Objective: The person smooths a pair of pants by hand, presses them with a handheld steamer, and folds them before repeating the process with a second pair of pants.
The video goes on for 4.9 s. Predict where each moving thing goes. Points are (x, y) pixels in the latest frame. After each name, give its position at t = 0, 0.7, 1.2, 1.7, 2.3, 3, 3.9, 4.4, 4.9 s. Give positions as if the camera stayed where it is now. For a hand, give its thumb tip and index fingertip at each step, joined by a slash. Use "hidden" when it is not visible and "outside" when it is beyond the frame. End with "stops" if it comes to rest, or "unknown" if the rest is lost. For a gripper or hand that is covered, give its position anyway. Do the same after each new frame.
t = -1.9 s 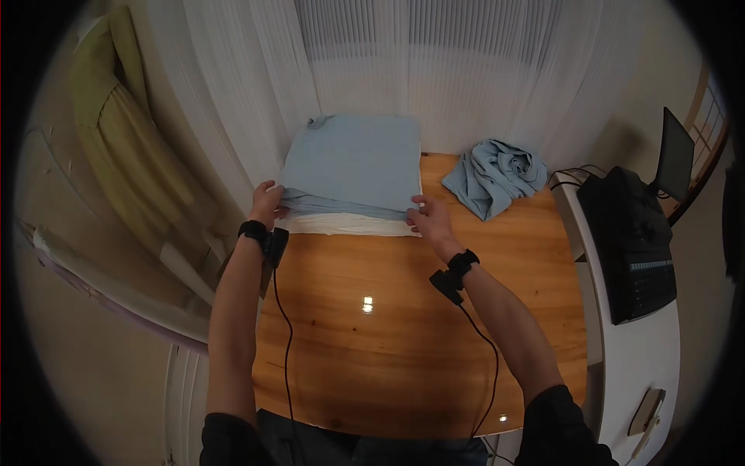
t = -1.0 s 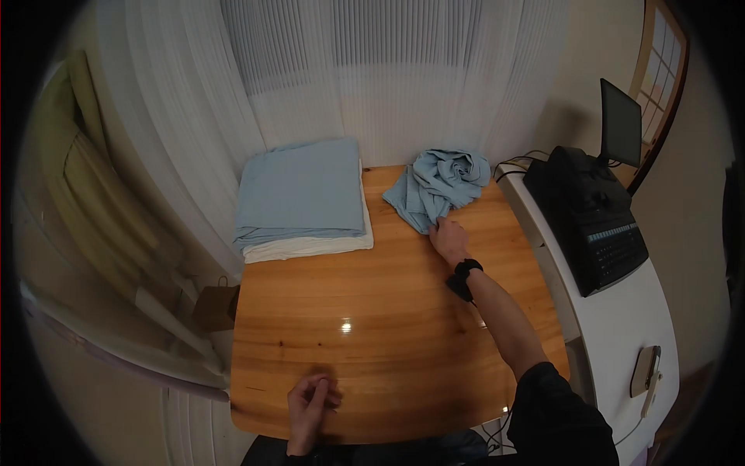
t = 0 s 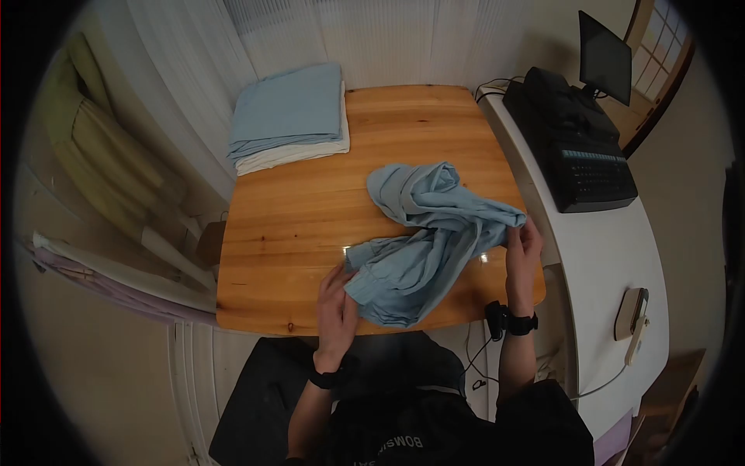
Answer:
light blue pants: (428, 242) (433, 270) (380, 210) (387, 240) (376, 262) (387, 248) (380, 230) (407, 244) (394, 246)
left hand: (360, 293)/(363, 276) (363, 268)/(353, 254) (236, 223)/(229, 215) (256, 267)/(244, 243) (232, 239)/(229, 220) (231, 206)/(233, 194) (337, 236)/(342, 208) (347, 257)/(344, 206) (324, 272)/(315, 219)
right hand: (506, 221)/(501, 217) (448, 222)/(475, 193) (518, 242)/(525, 232) (525, 233)/(522, 213) (519, 271)/(516, 243) (604, 183)/(597, 192) (485, 196)/(498, 200) (539, 311)/(534, 320) (511, 212)/(515, 197)

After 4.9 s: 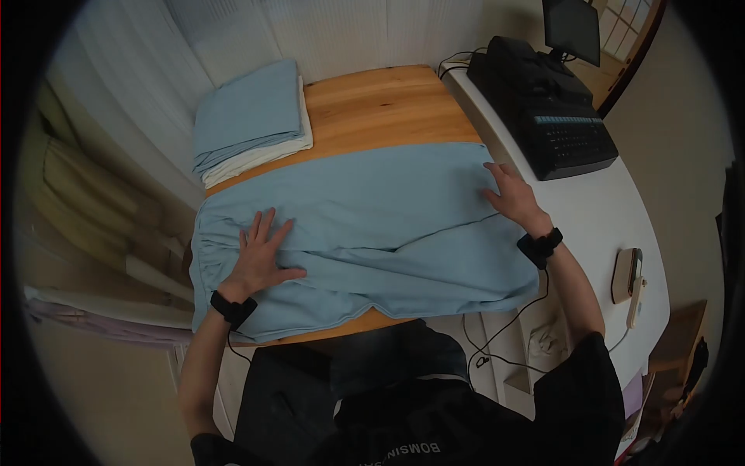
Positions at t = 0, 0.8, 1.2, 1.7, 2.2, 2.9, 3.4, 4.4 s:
light blue pants: (367, 239) (356, 224) (357, 213) (383, 226) (381, 228) (346, 232) (371, 232) (396, 231)
left hand: (302, 275)/(286, 222) (252, 194)/(241, 179) (248, 278)/(232, 247) (260, 333)/(235, 302) (256, 349)/(257, 340) (275, 256)/(267, 236) (294, 288)/(267, 234) (293, 213)/(268, 191)

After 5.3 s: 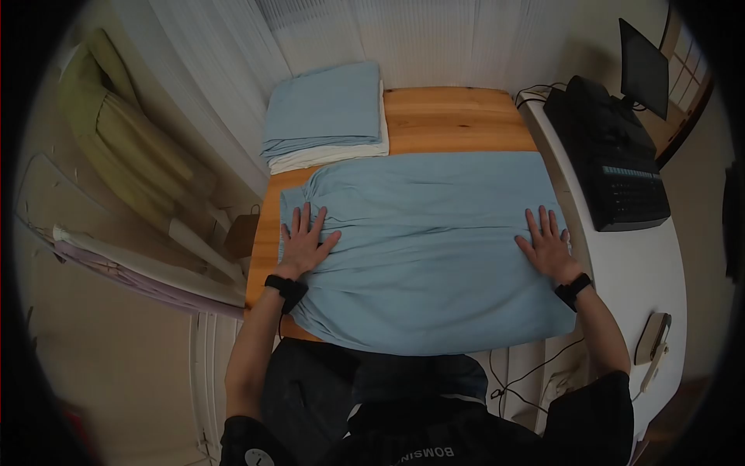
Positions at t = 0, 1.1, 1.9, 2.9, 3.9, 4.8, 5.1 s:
light blue pants: (425, 245) (429, 246) (428, 250) (437, 252) (445, 243) (450, 240) (421, 247)
cream handheld steamer: (654, 344) (652, 348) (319, 296) (337, 332) (324, 220) (352, 198) (411, 194)
left hand: (336, 234)/(318, 208) (285, 288)/(279, 284) (284, 296)/(281, 301) (282, 289)/(281, 302) (306, 216)/(290, 219) (318, 219)/(301, 208) (267, 221)/(255, 213)
right hand: (518, 240)/(530, 211) (661, 350)/(653, 349) (322, 328)/(323, 331) (353, 372)/(349, 359) (323, 238)/(323, 246) (359, 210)/(362, 219) (424, 205)/(419, 214)

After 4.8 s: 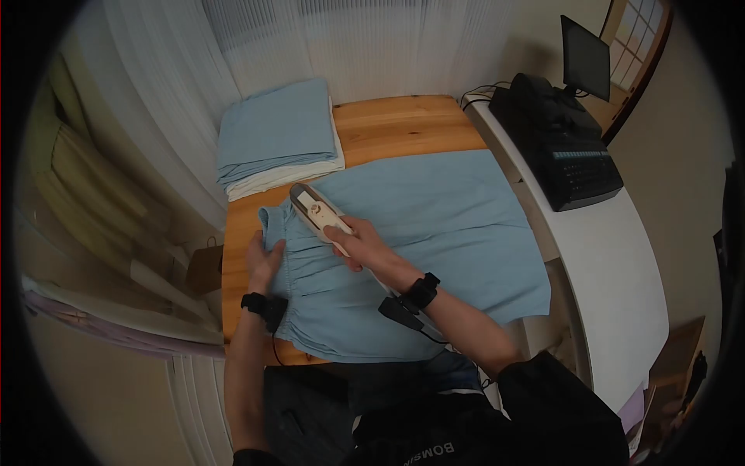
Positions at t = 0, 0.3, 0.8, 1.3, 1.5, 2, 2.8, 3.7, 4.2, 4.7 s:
light blue pants: (413, 245) (386, 256) (372, 258) (381, 265) (391, 255) (391, 255) (407, 247) stops
cream handheld steamer: (319, 214) (376, 202) (457, 191) (418, 226) (492, 215) (429, 274) (542, 258) (552, 253) (518, 296) (407, 220)
left hand: (283, 241)/(265, 232) (232, 249)/(219, 243) (190, 261)/(172, 255) (265, 308)/(243, 277) (250, 303)/(231, 272) (345, 219)/(334, 205) (372, 278)/(365, 246) (299, 299)/(280, 263) (400, 336)/(382, 297) (377, 258)/(356, 231)
right hand: (331, 223)/(333, 233) (393, 211)/(387, 221) (468, 204)/(459, 209) (435, 241)/(425, 247) (505, 229)/(494, 232) (451, 305)/(436, 299) (546, 287)/(538, 280) (557, 275)/(548, 272) (545, 322)/(533, 315) (429, 241)/(416, 243)

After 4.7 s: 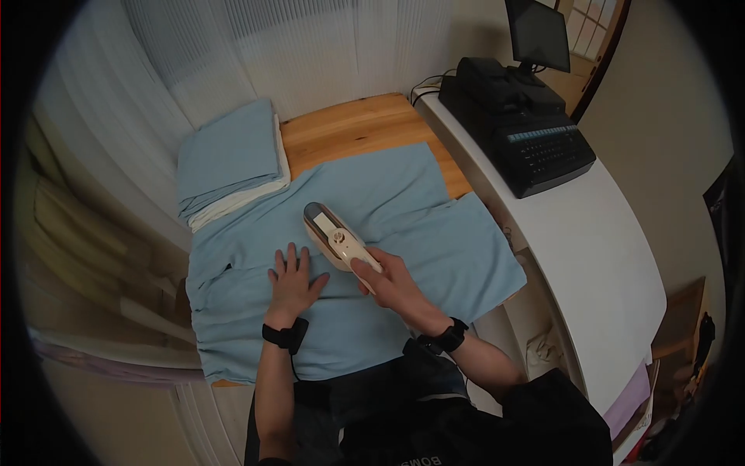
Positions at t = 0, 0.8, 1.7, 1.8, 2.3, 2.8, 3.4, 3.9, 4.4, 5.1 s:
light blue pants: (355, 259) (355, 259) (347, 262) (353, 260) (340, 271) (333, 273) (313, 273) (305, 311) (341, 309) (367, 303)
cream handheld steamer: (335, 238) (541, 235) (625, 291) stops
left hand: (327, 274)/(305, 248) (332, 280)/(313, 252) (378, 283)/(361, 252) (378, 283)/(361, 252) (425, 278)/(413, 247) (217, 244)/(216, 233) (178, 268)/(183, 257) (166, 339)/(159, 333) (198, 363)/(193, 355) (172, 341)/(186, 335)
right hand: (357, 257)/(351, 258) (569, 263)/(558, 270) (487, 255)/(481, 230) (426, 241)/(410, 217) (477, 227)/(475, 226) (460, 186)/(447, 181) (431, 153)/(424, 148) (520, 251)/(506, 236) (522, 301)/(516, 277) (531, 295)/(515, 303)

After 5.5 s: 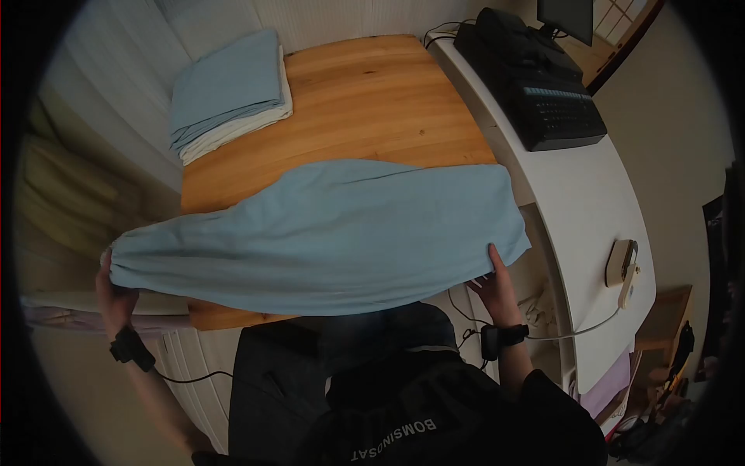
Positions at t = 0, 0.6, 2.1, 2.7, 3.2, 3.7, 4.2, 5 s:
light blue pants: (338, 239) (300, 240) (317, 209) (336, 215) (334, 216) (341, 217) stops
left hand: (106, 253)/(115, 240) (60, 211)/(69, 195) (126, 275)/(133, 266) (128, 288)/(136, 278) (119, 295)/(130, 284) (129, 298)/(138, 290) stops
right hand: (493, 248)/(483, 248) (524, 208)/(517, 206) (491, 141)/(487, 137) (524, 208)/(519, 197) (528, 150)/(518, 132) (523, 206)/(521, 185) (499, 179)/(507, 181) (514, 207)/(523, 205)

